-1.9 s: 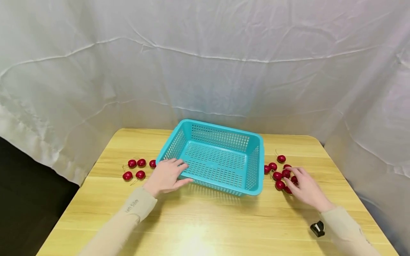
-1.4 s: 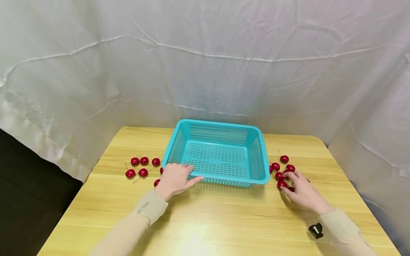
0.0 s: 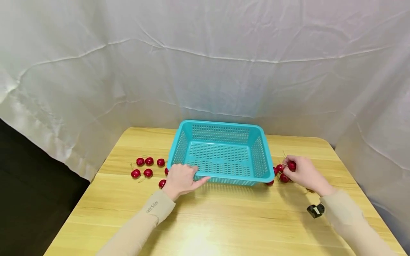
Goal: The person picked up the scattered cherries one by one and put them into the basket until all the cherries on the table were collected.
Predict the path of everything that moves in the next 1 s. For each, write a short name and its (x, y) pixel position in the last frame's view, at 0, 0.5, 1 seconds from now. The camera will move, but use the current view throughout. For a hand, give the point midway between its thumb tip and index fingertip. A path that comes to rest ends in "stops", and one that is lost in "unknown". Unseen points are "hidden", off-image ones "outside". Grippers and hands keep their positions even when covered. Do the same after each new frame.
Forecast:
red cherry: (291, 166) (264, 146) (233, 138)
right hand: (285, 169) (259, 149) (231, 142)

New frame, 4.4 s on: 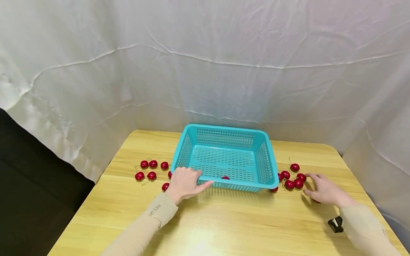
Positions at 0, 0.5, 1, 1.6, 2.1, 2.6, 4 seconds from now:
red cherry: (316, 196) (314, 196) (311, 197) (311, 191) (305, 177) (283, 158) (229, 135)
right hand: (305, 182) (308, 197) (310, 204) (309, 197) (300, 182) (277, 163) (227, 139)

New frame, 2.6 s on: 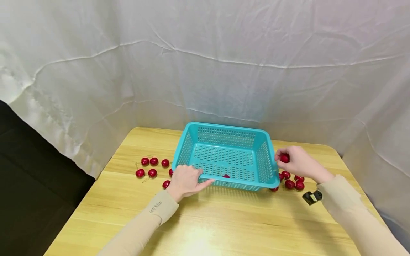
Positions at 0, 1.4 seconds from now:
red cherry: (284, 158) (230, 134)
right hand: (278, 163) (228, 137)

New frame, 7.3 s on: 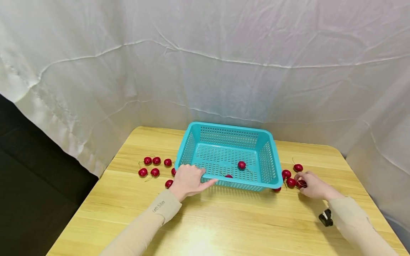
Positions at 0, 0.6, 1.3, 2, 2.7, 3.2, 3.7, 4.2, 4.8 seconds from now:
red cherry: (302, 183) (308, 184) (308, 175) (299, 160) (274, 161) (259, 180) (259, 180) hidden hidden
right hand: (299, 186) (302, 183) (300, 174) (289, 156) (265, 159) (261, 164) (258, 172) (252, 186) (253, 185)

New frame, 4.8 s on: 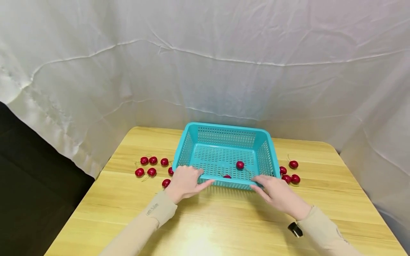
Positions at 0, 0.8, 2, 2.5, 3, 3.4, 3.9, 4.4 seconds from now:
left hand: (207, 181) (168, 165) (171, 187) (165, 191) (165, 190) (166, 190) (165, 190) (163, 186)
right hand: (252, 185) (237, 186) stops

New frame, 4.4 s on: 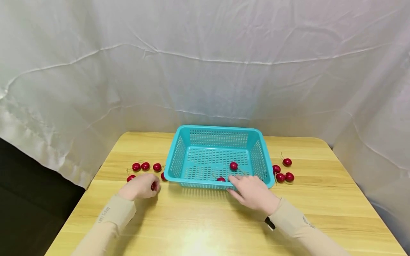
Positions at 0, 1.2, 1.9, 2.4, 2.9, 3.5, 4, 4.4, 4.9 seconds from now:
red cherry: (154, 186) (183, 149) (205, 152) (212, 165) (211, 180) stops
left hand: (156, 192) (186, 153) (205, 156) (214, 168) (214, 166) (204, 153) (186, 148) (164, 151) (144, 161)

